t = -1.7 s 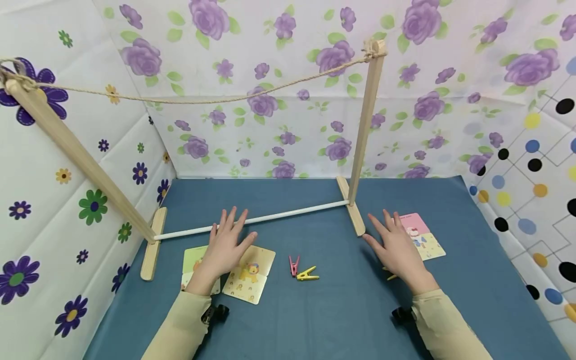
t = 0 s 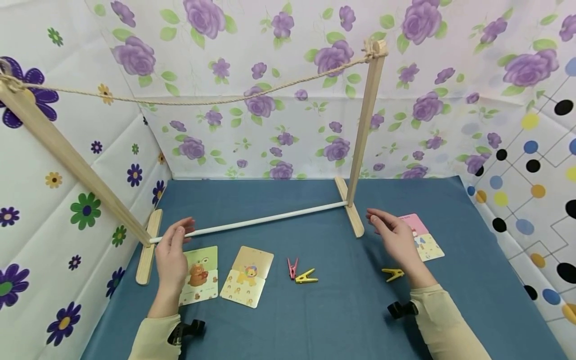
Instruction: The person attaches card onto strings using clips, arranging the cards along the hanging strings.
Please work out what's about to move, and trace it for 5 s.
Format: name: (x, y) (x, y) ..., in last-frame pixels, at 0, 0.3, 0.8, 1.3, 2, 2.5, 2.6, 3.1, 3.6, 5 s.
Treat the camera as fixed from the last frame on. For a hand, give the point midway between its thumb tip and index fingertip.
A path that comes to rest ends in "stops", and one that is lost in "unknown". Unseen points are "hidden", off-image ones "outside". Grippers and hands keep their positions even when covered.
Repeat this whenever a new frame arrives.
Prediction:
left hand: (186, 220) (164, 222) (138, 230) (130, 232) (134, 225) (126, 218) (125, 217) (127, 214) (129, 215) (141, 206)
right hand: (364, 212) (365, 207) (363, 200) (360, 189) (355, 176) (351, 172) (350, 172) (350, 172) (349, 173) (364, 175)

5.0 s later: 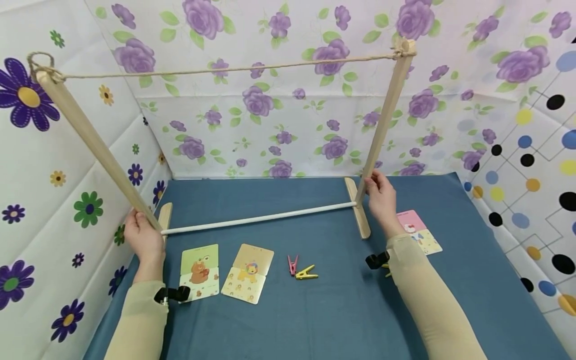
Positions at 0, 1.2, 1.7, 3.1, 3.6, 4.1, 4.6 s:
wooden rack with string and white crossbar: (262, 218) (283, 213) stops
left hand: (142, 206) (170, 189) (174, 186) (174, 186) (172, 186) (169, 186) (170, 194)
right hand: (361, 172) (386, 176) (387, 177) (388, 178) (387, 178) (390, 180) (390, 188)

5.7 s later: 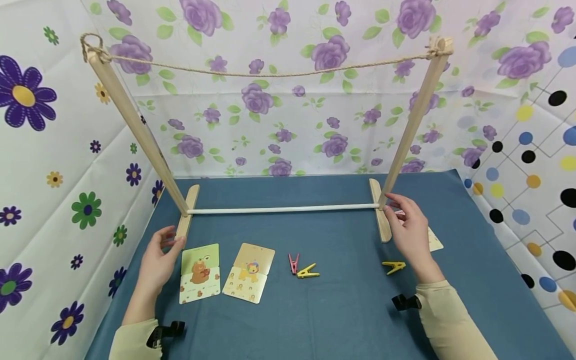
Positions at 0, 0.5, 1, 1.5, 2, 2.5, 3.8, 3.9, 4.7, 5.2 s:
left hand: (178, 229) (185, 246) (196, 256) (194, 260) (194, 259) (194, 259) (195, 256) (194, 255) (193, 253) (197, 260)
right hand: (379, 200) (348, 224) (328, 245) (317, 261) (315, 267) stops

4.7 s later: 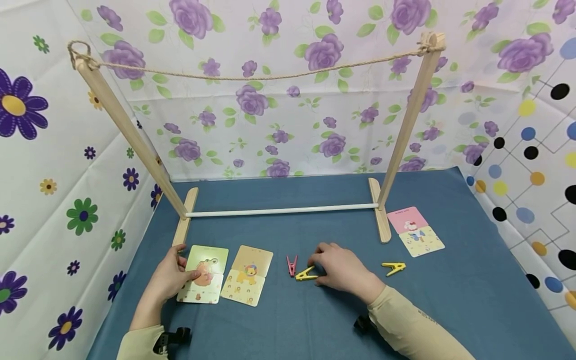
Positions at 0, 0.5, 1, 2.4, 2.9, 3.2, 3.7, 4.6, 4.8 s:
green bear card: (203, 274) (205, 276) (203, 276) (200, 256) (200, 244) (205, 238) (206, 225) (205, 201) (205, 194)
yellow clothespin: (306, 275) (308, 275) (309, 272) (311, 254) (312, 243) (314, 235) (308, 222) (285, 178) (275, 165)
left hand: (191, 256) (195, 263) (192, 263) (187, 251) (187, 239) (191, 234) (193, 223) (191, 200) (191, 193)
right hand: (308, 272) (310, 272) (309, 268) (311, 250) (312, 240) (315, 233) (310, 216) (290, 172) (281, 156)

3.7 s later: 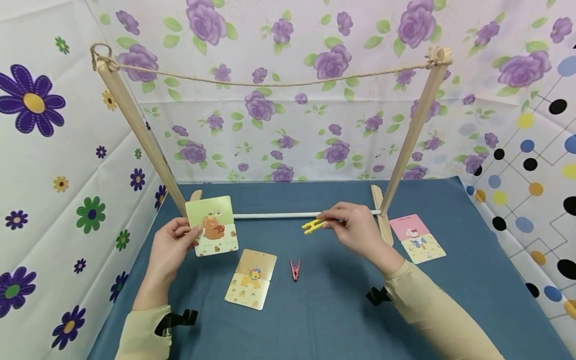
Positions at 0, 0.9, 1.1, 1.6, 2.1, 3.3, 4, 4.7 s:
green bear card: (212, 227) (213, 202) (213, 195) (214, 179) (208, 168) (202, 149) (201, 145) (197, 144)
yellow clothespin: (314, 226) (294, 182) (285, 168) (263, 132) (257, 104) (226, 79) (219, 73) (212, 77)
left hand: (199, 224) (198, 201) (199, 194) (199, 178) (192, 167) (185, 149) (184, 144) (180, 143)
right hand: (316, 219) (298, 176) (291, 160) (271, 124) (266, 96) (235, 74) (230, 69) (220, 75)

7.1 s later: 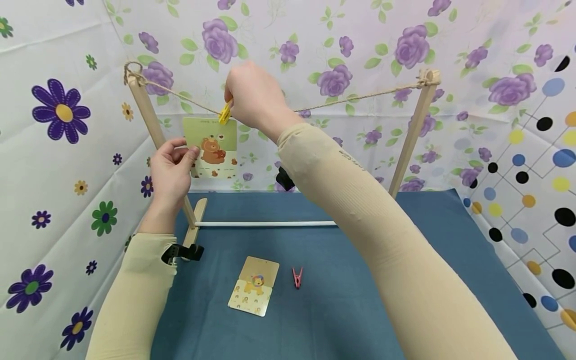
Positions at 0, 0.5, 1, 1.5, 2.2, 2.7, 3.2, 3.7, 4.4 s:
right hand: (234, 104) (229, 107) (227, 110) (226, 111) (220, 110) (242, 115) (268, 144) (285, 191) (302, 253)

